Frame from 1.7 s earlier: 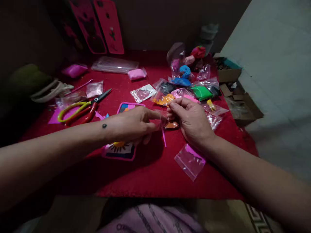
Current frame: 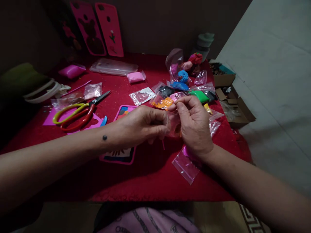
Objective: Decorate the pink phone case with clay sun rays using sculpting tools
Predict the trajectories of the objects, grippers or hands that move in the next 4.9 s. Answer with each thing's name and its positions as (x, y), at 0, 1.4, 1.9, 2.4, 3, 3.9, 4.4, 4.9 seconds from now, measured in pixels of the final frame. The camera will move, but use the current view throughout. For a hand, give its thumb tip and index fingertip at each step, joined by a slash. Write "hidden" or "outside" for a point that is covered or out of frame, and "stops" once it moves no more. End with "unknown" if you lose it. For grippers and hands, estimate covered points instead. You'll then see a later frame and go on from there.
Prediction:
small clear bag of brown clay: (173, 123) (178, 124) (178, 123) (180, 124) (179, 124) stops
left hand: (168, 133)/(167, 138) (177, 134)/(189, 133) (182, 133)/(179, 140) (185, 130)/(177, 142) (182, 135)/(184, 138) (181, 135)/(187, 136) (184, 129)/(180, 139) (177, 130)/(175, 139)

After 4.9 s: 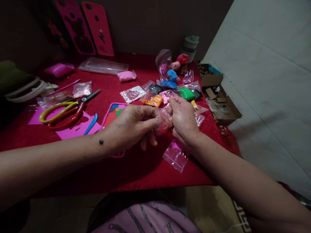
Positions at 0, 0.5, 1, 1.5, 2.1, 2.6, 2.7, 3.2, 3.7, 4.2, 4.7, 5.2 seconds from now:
small clear bag of brown clay: (164, 119) (167, 120) (166, 119) (155, 124) (156, 114) (156, 103) stops
small lump of brown clay: hidden hidden hidden hidden (134, 119) (132, 122) stops
left hand: (163, 123)/(161, 131) (168, 128)/(173, 126) (155, 122)/(156, 124) (140, 122)/(144, 121) (134, 121)/(133, 129) (135, 122)/(132, 132) (135, 124)/(131, 132) (135, 126)/(132, 132) (136, 123)/(132, 134) (134, 126)/(129, 133) (133, 123)/(131, 133) (134, 124)/(135, 131)
right hand: (169, 98)/(170, 103) (168, 100)/(170, 104) (171, 100)/(173, 104) (162, 106)/(160, 107) (136, 112)/(133, 115) (133, 123)/(130, 121) (133, 123)/(131, 122) (135, 119)/(136, 120) (135, 123)/(135, 125) (134, 126)/(135, 128) (134, 119)/(139, 122) (136, 124)/(136, 124)

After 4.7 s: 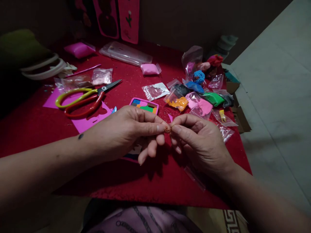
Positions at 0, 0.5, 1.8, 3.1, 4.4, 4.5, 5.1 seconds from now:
small lump of brown clay: (168, 129) (168, 129) (175, 127) (160, 121) (163, 124) stops
tiny bit of brown clay: hidden hidden (166, 124) (88, 93) hidden hidden (93, 110)
left hand: (167, 128)/(167, 142) (167, 130)/(169, 139) (166, 125)/(170, 134) (93, 96)/(101, 97) (92, 109)/(91, 114) (92, 109)/(92, 114) (98, 111)/(102, 117)
right hand: (171, 125)/(173, 128) (170, 130)/(169, 130) (176, 128)/(178, 130) (159, 120)/(163, 121) (164, 123)/(167, 125) stops

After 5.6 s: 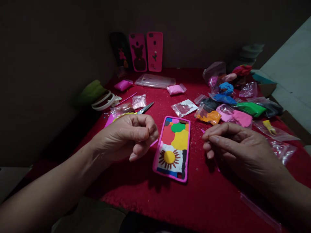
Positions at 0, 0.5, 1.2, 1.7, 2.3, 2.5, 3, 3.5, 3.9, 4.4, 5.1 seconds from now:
tiny bit of brown clay: (149, 133) (142, 133) (129, 146) (138, 144) (140, 143) hidden hidden hidden hidden hidden hidden
left hand: (156, 134)/(149, 136) (147, 135)/(149, 139) (131, 146)/(126, 147) (136, 142)/(134, 144) (139, 142)/(135, 143) (139, 143)/(134, 144) (140, 142)/(138, 142) (128, 131)/(123, 130) (135, 141)/(136, 141) (138, 139)/(138, 141) (136, 139)/(135, 143)

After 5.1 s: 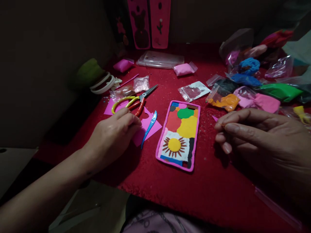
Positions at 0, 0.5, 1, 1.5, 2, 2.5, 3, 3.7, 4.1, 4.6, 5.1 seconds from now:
tiny bit of brown clay: hidden (140, 115) (140, 105) (140, 114) (138, 106) (138, 105) (137, 103) (135, 107) (136, 110) (132, 111) (132, 113)
left hand: (137, 125)/(137, 129) (143, 118)/(142, 117) (142, 109)/(149, 108) (144, 114)/(143, 113) (140, 108)/(140, 109) (138, 108)/(144, 111) (136, 105)/(134, 111) (138, 108)/(132, 114) (137, 108)/(141, 117) (137, 109)/(131, 117) (135, 110)/(135, 119)

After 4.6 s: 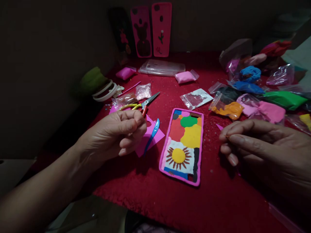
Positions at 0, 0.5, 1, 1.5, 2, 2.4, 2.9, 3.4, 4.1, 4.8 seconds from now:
tiny bit of brown clay: (137, 122) (137, 125) (136, 126) (137, 127) (136, 129) (139, 127) (141, 123) (141, 128) (135, 122) (137, 125)
left hand: (142, 121)/(135, 128) (140, 122)/(139, 130) (139, 123)/(139, 130) (139, 126)/(136, 129) (138, 129)/(139, 132) (141, 126)/(144, 132) (142, 123)/(146, 130) (144, 129)/(141, 131) (141, 118)/(140, 126) (142, 124)/(140, 127)

